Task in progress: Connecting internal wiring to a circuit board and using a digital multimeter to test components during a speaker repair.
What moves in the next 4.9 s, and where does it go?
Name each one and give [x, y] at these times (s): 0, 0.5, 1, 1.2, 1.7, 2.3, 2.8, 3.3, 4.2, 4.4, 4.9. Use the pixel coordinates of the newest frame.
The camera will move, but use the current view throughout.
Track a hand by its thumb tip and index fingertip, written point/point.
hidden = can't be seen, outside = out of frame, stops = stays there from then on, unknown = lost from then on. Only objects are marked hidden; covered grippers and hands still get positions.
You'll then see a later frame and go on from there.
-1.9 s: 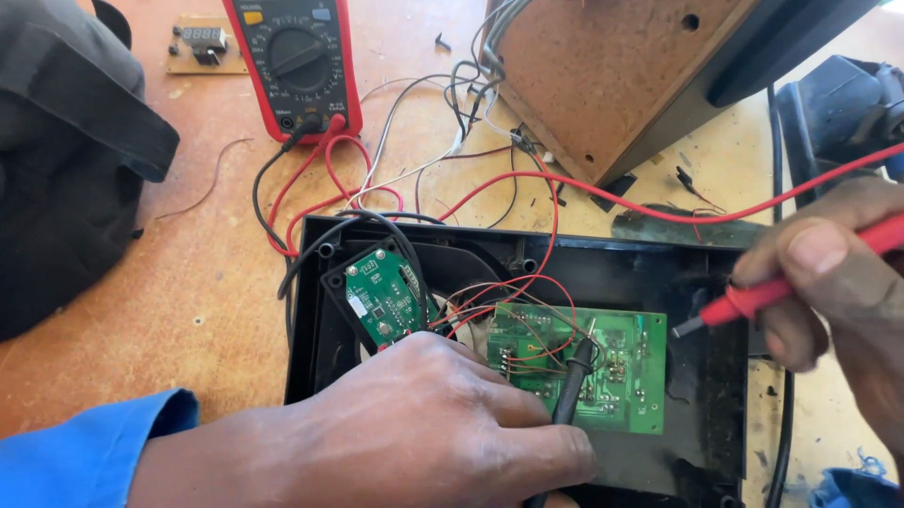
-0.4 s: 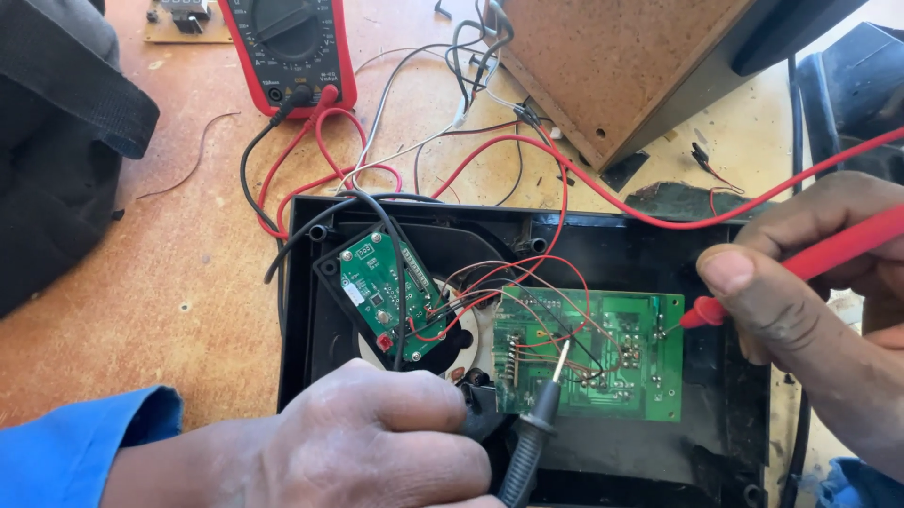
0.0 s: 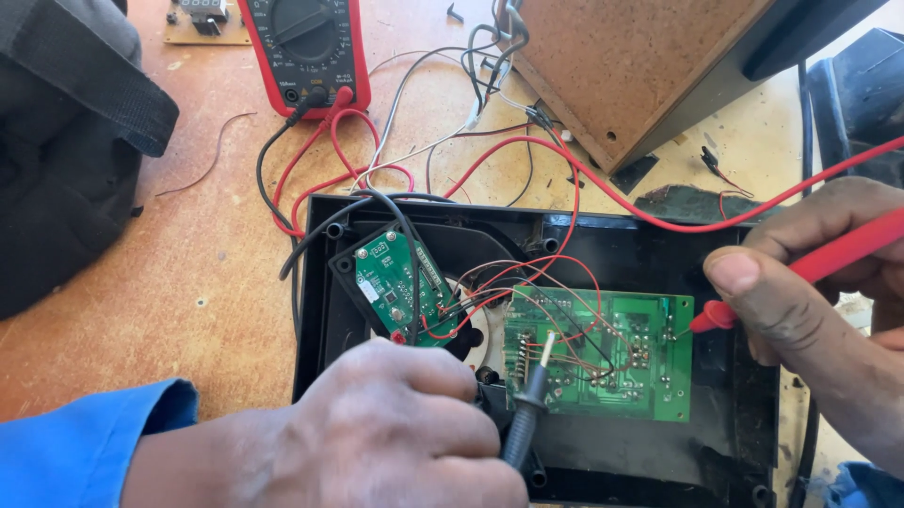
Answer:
red multimeter probe: [808, 268] [807, 268] [810, 279] [805, 286] [769, 299] [739, 293] [720, 330] [705, 333] [692, 342] stops
black multimeter probe: [520, 435] [510, 423] [534, 442] [537, 442] [403, 381] [402, 324] [397, 384] [395, 367] [416, 386] stops
left hand: [500, 488]/[473, 491] [526, 489]/[435, 491] [512, 459]/[490, 484] [519, 489]/[498, 497] [478, 446]/[487, 394] [454, 358]/[473, 322] [422, 451]/[469, 402] [433, 428]/[471, 383] [497, 426]/[496, 395] [502, 416]/[500, 395] [501, 424]/[494, 400]
right hand: [717, 262]/[750, 286] [715, 263]/[748, 286] [729, 271]/[754, 289] [717, 285]/[742, 314] [701, 280]/[750, 372] [767, 261]/[725, 269] [713, 343]/[666, 314] [678, 347]/[633, 300] [647, 375]/[585, 334] stops

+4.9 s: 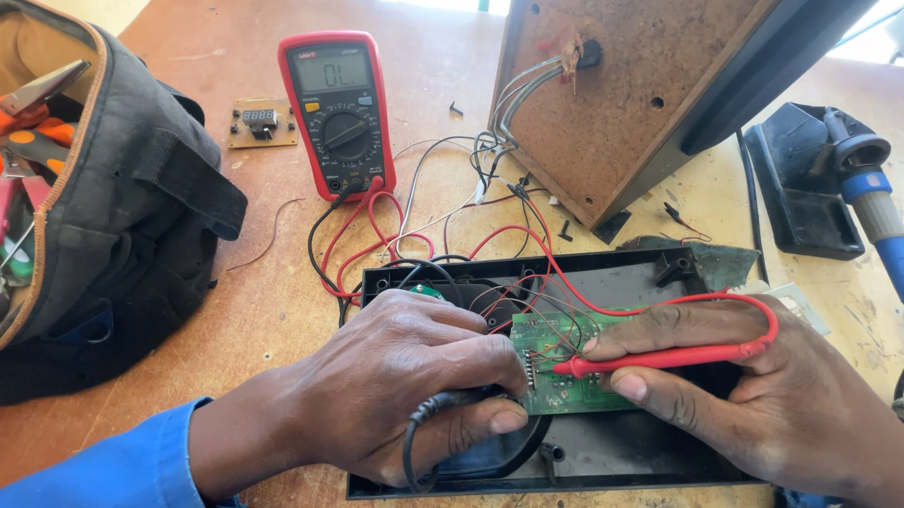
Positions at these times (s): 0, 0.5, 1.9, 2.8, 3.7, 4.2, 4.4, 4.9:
red multimeter probe: [653, 358] [655, 359] [675, 326] [677, 326] [679, 326] [662, 333] stops
black multimeter probe: [458, 398] [458, 392] [465, 356] [463, 369] [466, 371] stops
left hand: [517, 416]/[510, 407] [518, 408]/[512, 403] [508, 364]/[501, 353] [506, 370]/[494, 359] [511, 372]/[490, 362] [509, 372]/[495, 362] [508, 371]/[503, 356] [511, 377]/[509, 358]
right hand: [622, 387]/[576, 356] [620, 391]/[578, 359] [631, 335]/[599, 308] [633, 333]/[603, 309] [630, 336]/[602, 310] [623, 347]/[587, 315] stops

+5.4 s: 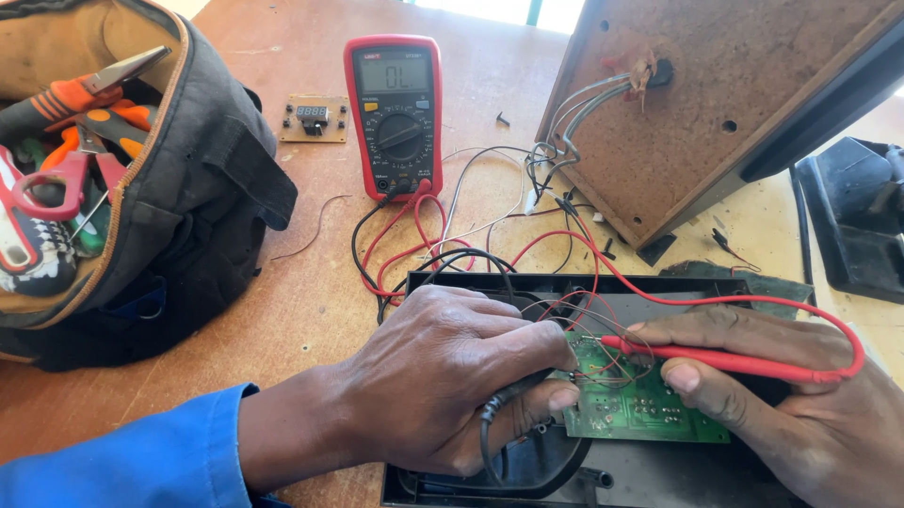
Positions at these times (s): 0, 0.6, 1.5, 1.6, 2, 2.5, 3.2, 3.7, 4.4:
red multimeter probe: [712, 358] [710, 359] [724, 355] [723, 354] [726, 350] [730, 347] [738, 344] stops
black multimeter probe: [517, 387] [521, 361] [520, 357] [519, 357] [524, 356] [527, 357] stops
left hand: [570, 391]/[557, 376] [568, 374]/[556, 364] [570, 376]/[568, 358] [570, 375]/[569, 357] [571, 375]/[571, 353] [570, 378]/[574, 351] [570, 380]/[578, 348] [564, 377]/[573, 354] [564, 383]/[571, 353]
right hand: [672, 372]/[630, 334] [673, 372]/[631, 334] [684, 359]/[651, 334] [684, 360]/[649, 334] [684, 354]/[648, 329] [686, 350]/[654, 329] [695, 346]/[658, 323] [698, 347]/[661, 322] [706, 341]/[673, 322]

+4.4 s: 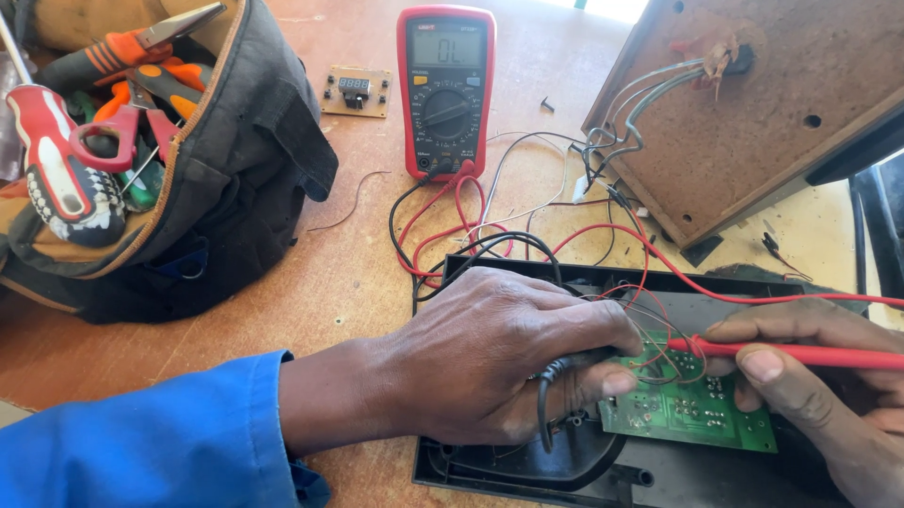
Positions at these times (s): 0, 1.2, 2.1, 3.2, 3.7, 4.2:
red multimeter probe: [791, 354] [787, 357] [752, 355] [762, 360] stops

